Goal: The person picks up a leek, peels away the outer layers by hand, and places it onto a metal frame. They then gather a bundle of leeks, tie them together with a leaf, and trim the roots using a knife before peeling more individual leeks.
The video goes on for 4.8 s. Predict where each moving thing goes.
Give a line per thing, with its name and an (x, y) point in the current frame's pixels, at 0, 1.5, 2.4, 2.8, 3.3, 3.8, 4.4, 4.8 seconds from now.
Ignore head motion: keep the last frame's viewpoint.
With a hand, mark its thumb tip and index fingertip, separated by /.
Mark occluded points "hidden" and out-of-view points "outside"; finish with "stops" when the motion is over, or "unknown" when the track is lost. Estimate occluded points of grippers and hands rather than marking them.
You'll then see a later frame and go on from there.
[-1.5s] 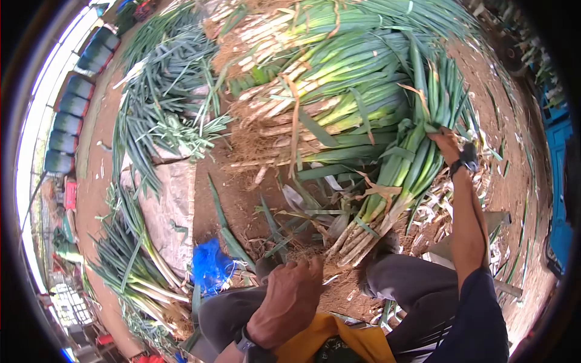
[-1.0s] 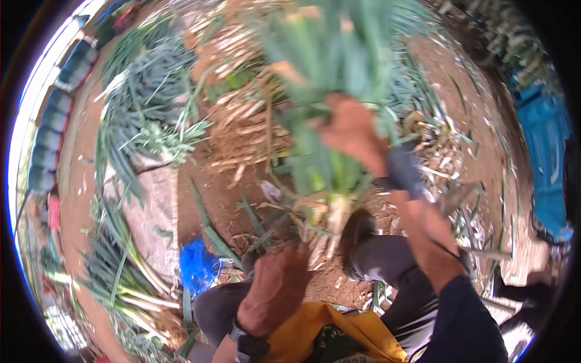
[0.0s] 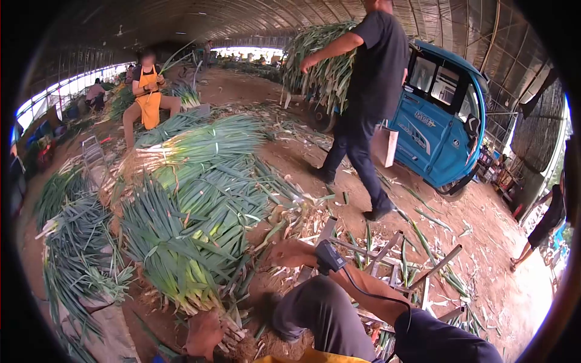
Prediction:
long knife: hidden hidden (395, 292) (395, 292) (397, 286) (431, 212) (194, 271) (195, 259)
left hand: (227, 326)/(217, 317) (252, 331)/(243, 319) (249, 334)/(244, 325) (254, 334)/(241, 327) (262, 325)/(247, 320) (260, 323)/(246, 319) (240, 327)/(229, 326) (226, 328)/(216, 320)
right hand: (275, 264)/(276, 258) (288, 268)/(288, 259) (376, 353)/(382, 350) (364, 337)/(363, 336) (402, 324)/(396, 326) (406, 268)/(404, 259) (229, 290)/(233, 291) (217, 278)/(221, 275)

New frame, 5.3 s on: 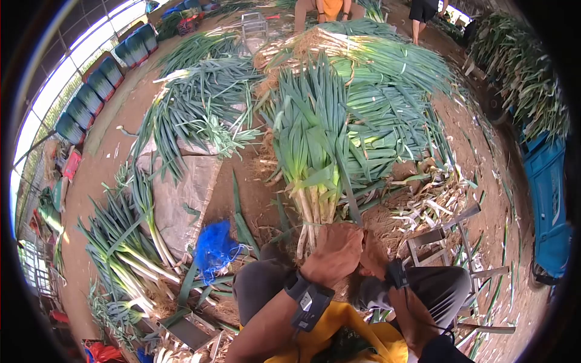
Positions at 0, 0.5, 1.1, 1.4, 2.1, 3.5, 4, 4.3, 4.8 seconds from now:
long knife: (351, 201) (374, 235) (355, 277) (352, 277) (382, 254) hidden hidden hidden hidden
left hand: (358, 248)/(354, 237) (339, 226)/(326, 215) (334, 231)/(321, 220) (335, 230)/(322, 220) (340, 235)/(327, 225) (351, 251)/(340, 240) (348, 246)/(340, 238) (330, 229)/(318, 215) (319, 209)/(305, 209)
right hand: (358, 238)/(366, 229) (382, 282)/(387, 269) (374, 314)/(375, 305) (371, 315)/(371, 304) (394, 309)/(394, 298) (461, 333)/(460, 331) (434, 244)/(435, 239) (346, 237)/(349, 234) (334, 229)/(338, 228)

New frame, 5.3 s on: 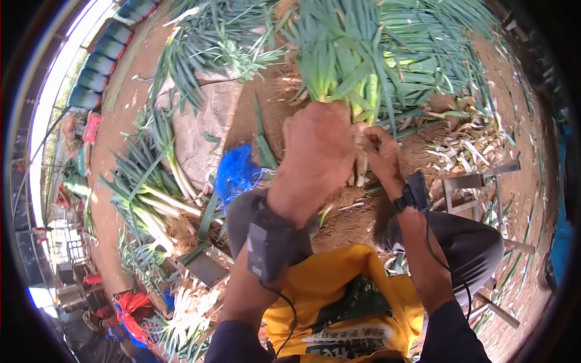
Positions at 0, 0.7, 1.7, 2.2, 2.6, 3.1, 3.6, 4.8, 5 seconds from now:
left hand: (357, 126)/(337, 125) (355, 137)/(343, 136) (427, 159)/(418, 165) (434, 149)/(431, 161) (419, 166)/(402, 167) (404, 181)/(392, 174) (422, 194)/(404, 182) (338, 94)/(345, 109) (335, 87)/(343, 104)
right hand: (362, 138)/(364, 133) (392, 117)/(390, 113) (355, 288)/(340, 276) (353, 293)/(333, 275) (335, 281)/(330, 252) (322, 272)/(320, 247) (340, 286)/(337, 280) (371, 163)/(376, 160) (357, 156)/(361, 151)

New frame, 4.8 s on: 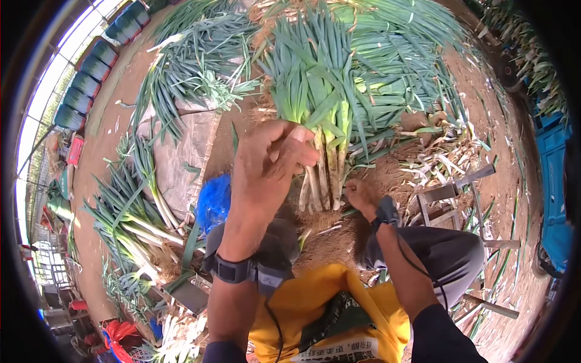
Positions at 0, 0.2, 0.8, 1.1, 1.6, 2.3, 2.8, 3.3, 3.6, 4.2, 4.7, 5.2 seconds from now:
single large leek: (343, 132) (343, 132) (345, 123) (378, 95) (335, 310) (352, 193) (365, 212) (246, 189) (217, 147) (278, 165) (337, 161) (315, 210)
left hand: (302, 128)/(309, 141) (298, 123)/(307, 136) (299, 117)/(309, 131) (323, 125)/(331, 136) (310, 123)/(323, 101) (324, 158)/(333, 132) (334, 144)/(332, 127) (253, 96)/(262, 90) (207, 98)/(209, 95) (279, 108)/(258, 82) (324, 119)/(318, 84) (333, 123)/(335, 109)
right hand: (345, 186)/(349, 184) (331, 181)/(335, 176) (347, 164)/(351, 158) (367, 149)/(364, 148) (379, 257)/(346, 249) (347, 181)/(355, 143) (363, 187)/(371, 174) (362, 245)/(363, 231) (353, 256)/(350, 248) (392, 200)/(431, 140) (349, 169)/(354, 157) (341, 187)/(352, 181)

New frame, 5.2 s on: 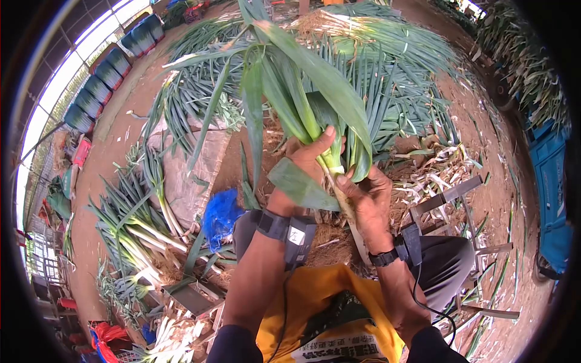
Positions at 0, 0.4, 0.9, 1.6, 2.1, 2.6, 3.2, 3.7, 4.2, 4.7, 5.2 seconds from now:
single large leek: (322, 150) (320, 157) (310, 157) (265, 145) (256, 148) (267, 140) (290, 138) (300, 145) (318, 147) (323, 153) (267, 141)
left hand: (331, 130)/(333, 123) (326, 134)/(329, 135) (312, 124)/(317, 123) (243, 101)/(266, 116) (224, 95)/(251, 113) (259, 103)/(260, 110) (290, 113)/(296, 114) (304, 116)/(309, 115) (320, 130)/(327, 125) (332, 130)/(336, 139) (263, 112)/(271, 119)
right hand: (338, 179)/(346, 174) (341, 196)/(349, 184) (357, 207)/(362, 205) (328, 241)/(332, 223) (347, 256)/(350, 256) (463, 144)/(485, 132) (379, 154)/(378, 158) (394, 171)/(395, 152) (320, 167)/(334, 154) (337, 211)/(335, 196) (409, 205)/(417, 194)

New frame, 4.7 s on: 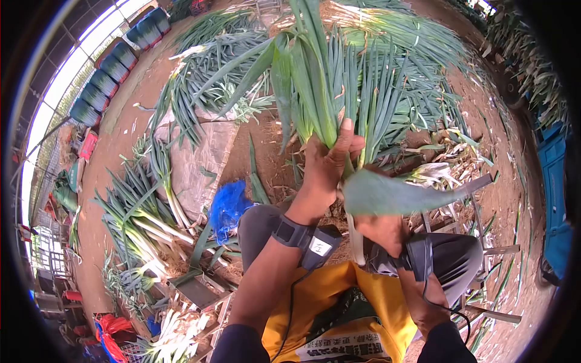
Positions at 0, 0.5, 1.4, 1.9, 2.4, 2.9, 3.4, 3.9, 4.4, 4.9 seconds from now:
single large leek: (336, 145) (277, 132) (304, 137) (312, 138) (309, 137) (305, 137) (235, 137) (282, 151) (308, 130) (318, 138)
left hand: (347, 121)/(349, 131) (274, 101)/(282, 109) (301, 101)/(318, 113) (283, 99)/(331, 105) (268, 105)/(321, 92) (245, 107)/(303, 91) (180, 123)/(222, 100) (213, 113)/(278, 97) (309, 115)/(315, 105) (323, 123)/(329, 110)
right hand: (350, 206)/(348, 191) (423, 202)/(431, 191) (347, 201)/(343, 186) (367, 201)/(364, 192) (376, 192)/(376, 187) (401, 181)/(394, 186) (391, 235)/(391, 232) (331, 220)/(331, 209) (351, 202)/(359, 197) (364, 188)/(354, 184)

